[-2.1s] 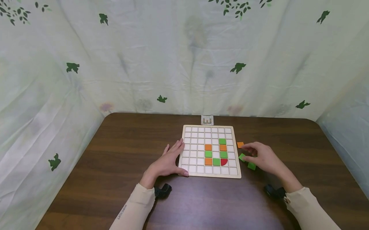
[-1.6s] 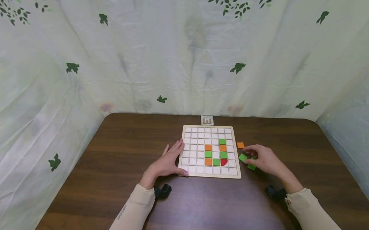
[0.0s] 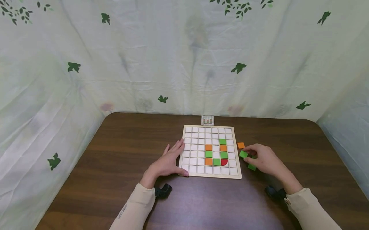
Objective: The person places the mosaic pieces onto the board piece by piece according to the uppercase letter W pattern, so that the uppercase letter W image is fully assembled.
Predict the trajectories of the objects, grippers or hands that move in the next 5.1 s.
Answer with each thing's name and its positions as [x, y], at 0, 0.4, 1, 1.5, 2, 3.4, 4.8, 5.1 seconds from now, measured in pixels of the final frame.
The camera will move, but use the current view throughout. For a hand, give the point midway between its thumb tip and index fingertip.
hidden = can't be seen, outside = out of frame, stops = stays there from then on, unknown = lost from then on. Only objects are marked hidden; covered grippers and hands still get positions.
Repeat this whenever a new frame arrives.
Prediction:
green square tile: [243, 155] [240, 154] [230, 155] [218, 158] [208, 160] [202, 162] stops
right hand: [238, 155] [234, 155] [224, 156] [213, 159] [202, 162] [196, 161] [242, 158] [249, 160]

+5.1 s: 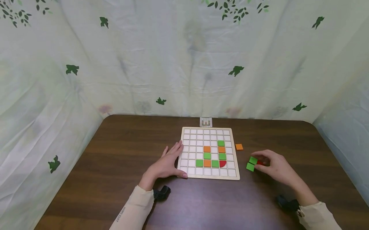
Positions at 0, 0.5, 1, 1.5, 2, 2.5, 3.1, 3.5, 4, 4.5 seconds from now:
red quarter-circle tile: [260, 163] [260, 165] [260, 164] [260, 164] [260, 163] [251, 159] [234, 159] [223, 159] [212, 161] [202, 162]
right hand: [247, 161] [252, 163] [252, 164] [252, 165] [252, 163] [243, 162] [226, 160] [216, 160] [205, 162] [195, 162]

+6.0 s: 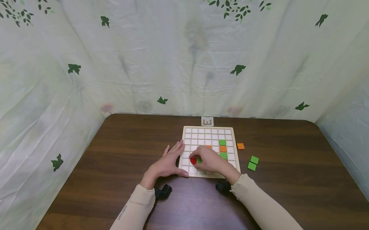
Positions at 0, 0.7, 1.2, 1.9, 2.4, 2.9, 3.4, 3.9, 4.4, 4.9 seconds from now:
green square tile: [254, 160] [254, 160] [254, 160] [254, 160] [255, 159] [254, 159] [253, 159] [253, 159] [248, 155] [239, 152]
right hand: [186, 162] [190, 160] [214, 155] [245, 153] [248, 156] [249, 159] [249, 160] [249, 159] [244, 156] [235, 153]

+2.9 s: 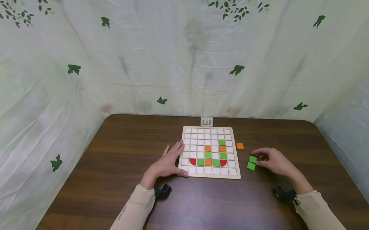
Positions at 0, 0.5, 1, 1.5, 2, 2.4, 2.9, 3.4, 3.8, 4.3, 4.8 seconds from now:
green square tile: [253, 159] [252, 159] [252, 159] [247, 155] [238, 152] [228, 151] [215, 151] [203, 153] [198, 154] [194, 154] [193, 154]
right hand: [248, 159] [249, 160] [248, 159] [243, 156] [234, 153] [223, 152] [210, 153] [198, 154] [193, 154] [189, 154] [188, 154]

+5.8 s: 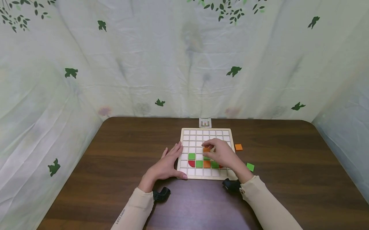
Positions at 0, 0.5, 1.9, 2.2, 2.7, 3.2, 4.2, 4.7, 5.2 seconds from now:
orange square tile: [239, 147] [239, 147] [239, 147] [238, 147] [238, 147] [239, 147] [234, 145] [227, 144] [217, 146]
right hand: [197, 150] [215, 147] [230, 142] [232, 143] [232, 145] [232, 147] [228, 144] [221, 145] [211, 147]

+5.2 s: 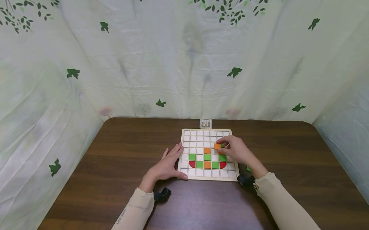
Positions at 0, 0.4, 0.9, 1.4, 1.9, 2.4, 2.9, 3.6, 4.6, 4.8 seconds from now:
orange square tile: [217, 146] [209, 148] [202, 149] [196, 149] [194, 149] stops
right hand: [212, 147] [204, 148] [195, 149] [191, 149] [188, 150] [187, 150] [187, 150] [193, 145] [226, 153] [231, 155]

